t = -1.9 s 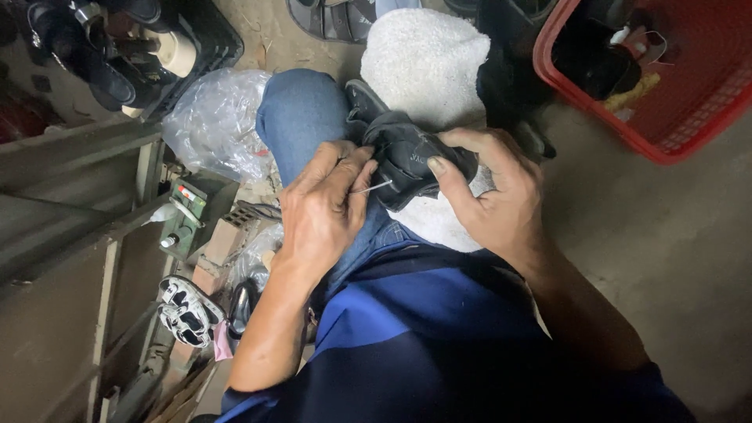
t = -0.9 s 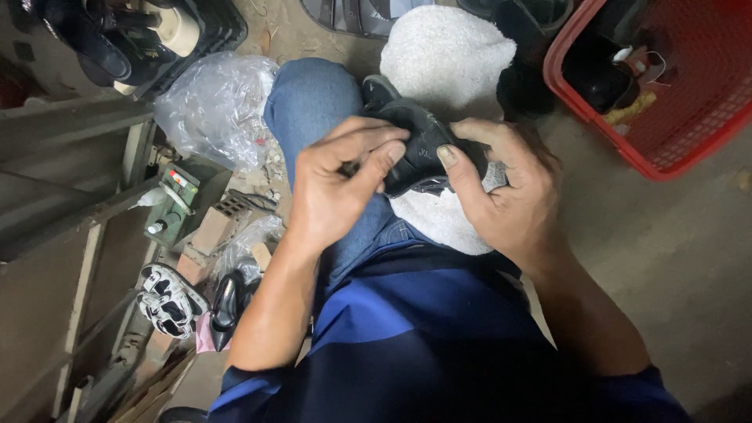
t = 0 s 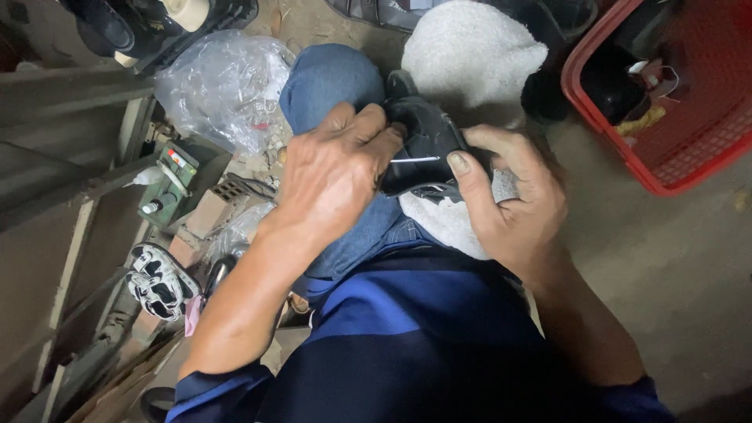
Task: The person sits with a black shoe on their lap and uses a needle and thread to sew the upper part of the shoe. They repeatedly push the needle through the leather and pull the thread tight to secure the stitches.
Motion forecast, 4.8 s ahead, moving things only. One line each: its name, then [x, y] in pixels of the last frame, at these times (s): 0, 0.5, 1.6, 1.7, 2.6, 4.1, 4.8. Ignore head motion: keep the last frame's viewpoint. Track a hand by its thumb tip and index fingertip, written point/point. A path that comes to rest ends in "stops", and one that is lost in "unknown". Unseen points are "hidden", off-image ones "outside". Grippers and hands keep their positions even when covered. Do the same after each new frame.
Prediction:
black leather shoe: [425, 141] [428, 144] [407, 149] [406, 149] [403, 146] [430, 135] [431, 129]
sewing awl with metal needle: [405, 160] hidden [389, 162] [388, 162] [388, 174] hidden hidden
black sewing thread: hidden hidden hidden hidden hidden [395, 160] [345, 187]
left hand: [388, 131]/[386, 147] [412, 163]/[418, 150] [368, 145]/[375, 141] [373, 153]/[375, 144] [347, 158]/[376, 150] [400, 164]/[404, 164] [283, 242]/[296, 242]
right hand: [460, 151]/[464, 135] [451, 161]/[459, 139] [441, 172]/[448, 149] [439, 171]/[448, 151] [441, 171]/[450, 150] [474, 139]/[466, 119] [468, 120]/[461, 109]

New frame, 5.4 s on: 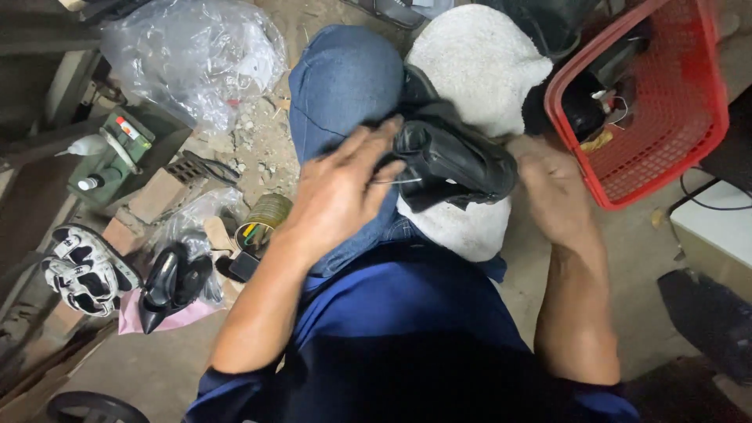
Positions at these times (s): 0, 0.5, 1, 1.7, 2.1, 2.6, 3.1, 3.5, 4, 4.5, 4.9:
black leather shoe: [447, 147] [457, 148] [455, 150] [462, 146] [460, 156] [465, 154] [467, 155] [470, 149] stops
sewing awl with metal needle: [394, 182] [430, 214] [451, 226] [478, 220] [474, 205] [466, 179] [473, 170] [469, 181] [475, 165] [481, 163] [480, 159]
black sewing thread: [323, 127] [325, 134] [349, 145] [353, 152] [344, 150] [343, 149] [327, 148] stops
left hand: [397, 169]/[394, 124] [412, 179]/[419, 182] [435, 222]/[430, 231] [460, 212]/[456, 224] [390, 217]/[401, 197] [433, 218]/[456, 189] [443, 202]/[466, 166] [425, 213]/[451, 179] [432, 203]/[465, 167] [446, 209]/[475, 169] [443, 208]/[472, 164]
right hand: [514, 149]/[507, 181] [573, 153]/[568, 161] [539, 184]/[537, 150] [525, 201]/[543, 157] [505, 206]/[497, 181] [500, 195]/[516, 168] [491, 219]/[526, 153] [536, 168]/[551, 144] [533, 156]/[541, 126] [534, 162]/[543, 139] [536, 162]/[543, 139]

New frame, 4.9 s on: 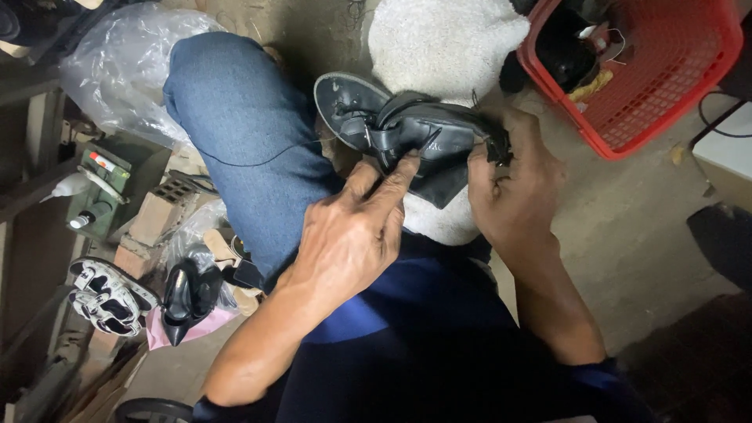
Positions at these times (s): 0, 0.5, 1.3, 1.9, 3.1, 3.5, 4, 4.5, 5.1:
black leather shoe: [414, 132] [415, 131] [409, 143] [396, 132] [408, 124] [379, 141] [308, 158] [354, 147] [350, 149]
sewing awl with metal needle: [423, 146] [423, 145] [392, 153] [368, 174] [390, 165] hidden hidden hidden hidden
left hand: [394, 204]/[414, 154] [394, 205]/[411, 152] [368, 194]/[391, 154] [357, 177]/[379, 176] [377, 165]/[396, 179] [355, 170]/[358, 186] [259, 194]/[247, 222] [326, 174]/[309, 199] [341, 169]/[317, 191]
right hand: [485, 139]/[488, 112] [487, 141]/[488, 114] [432, 180]/[422, 157] [424, 160]/[431, 133] [432, 164]/[454, 122] [395, 190]/[425, 143] [320, 259]/[350, 202] [386, 246]/[405, 163] [365, 205]/[387, 161]

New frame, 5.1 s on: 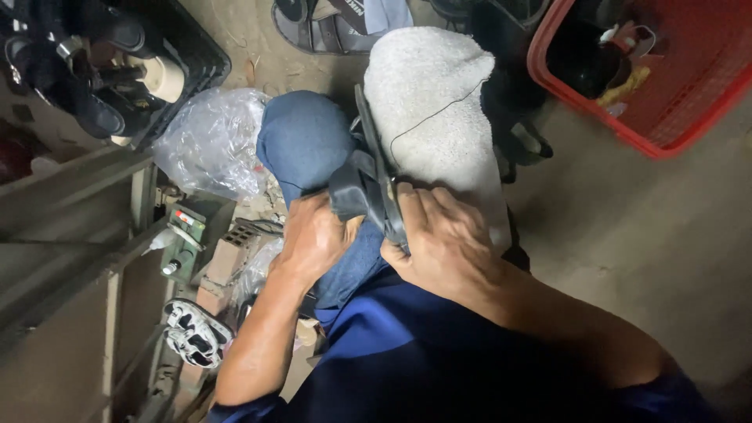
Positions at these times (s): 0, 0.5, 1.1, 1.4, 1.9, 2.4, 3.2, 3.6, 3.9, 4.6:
black leather shoe: [369, 182] [367, 182] [371, 184] [366, 184] [367, 184] [378, 180] [346, 179] [351, 180] [362, 179] [341, 189]
black sewing thread: [429, 116] [429, 116] [429, 116] [429, 116] [429, 116] [429, 116] [418, 126] [401, 199] [390, 167] [453, 140]
left hand: [365, 200]/[347, 222] [357, 205]/[343, 223] [366, 201]/[344, 222] [360, 205]/[338, 226] [361, 203]/[343, 223] [363, 214]/[376, 206] [319, 208]/[313, 218] [324, 196]/[308, 220] [346, 193]/[332, 215] [310, 207]/[297, 230]
right hand: [385, 230]/[399, 189] [396, 224]/[399, 188] [394, 222]/[402, 189] [391, 225]/[398, 190] [392, 222]/[400, 189] [400, 214]/[409, 184] [385, 186]/[386, 163] [411, 213]/[407, 209] [400, 179]/[385, 168] [377, 180]/[355, 146]

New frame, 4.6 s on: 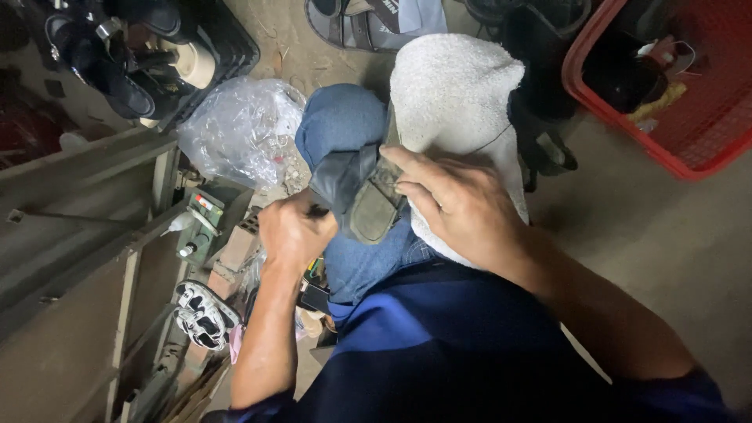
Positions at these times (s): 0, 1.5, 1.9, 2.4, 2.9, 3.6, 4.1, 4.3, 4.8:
black leather shoe: [367, 186] [430, 163] [438, 173] [444, 165] [445, 168] [438, 170] stops
sewing awl with metal needle: hidden [354, 217] [423, 211] [439, 237] [434, 233] [428, 227] [439, 202] stops
black sewing thread: [484, 146] [311, 184] [313, 195] [327, 194] [322, 190] [319, 194] stops
left hand: [332, 201]/[318, 222] [373, 199]/[381, 193] [413, 195]/[416, 210] [426, 224]/[421, 228] [412, 181]/[415, 185] [417, 216]/[409, 206] [419, 195]/[428, 190] [416, 199]/[429, 184] [415, 193]/[426, 186]
right hand: [406, 181]/[388, 145] [488, 190]/[502, 185] [481, 199]/[492, 165] [482, 200]/[497, 162] stops

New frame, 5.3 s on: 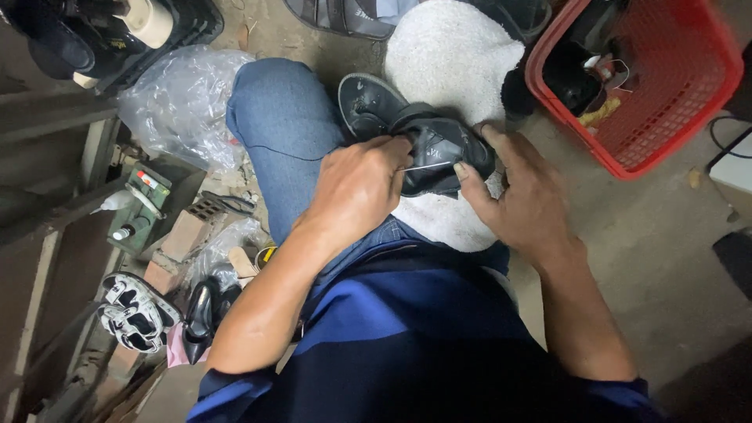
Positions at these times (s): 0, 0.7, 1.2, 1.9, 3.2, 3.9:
black leather shoe: [417, 136] [423, 134] [395, 143] [378, 149] [439, 141] [440, 144]
sewing awl with metal needle: [423, 167] [394, 151] [199, 276] [197, 170] [461, 158] [460, 151]
black sewing thread: [286, 154] [284, 154] [221, 206] [297, 129] stops
left hand: [399, 163]/[402, 166] [404, 182]/[404, 178] [58, 342]/[113, 343] [212, 205]/[208, 187] [426, 204]/[444, 169] [430, 198]/[450, 161]
right hand: [457, 164]/[481, 128] [465, 161]/[484, 132] [405, 182]/[435, 145] [392, 202]/[433, 136] [512, 147]/[512, 124] [514, 139]/[507, 121]

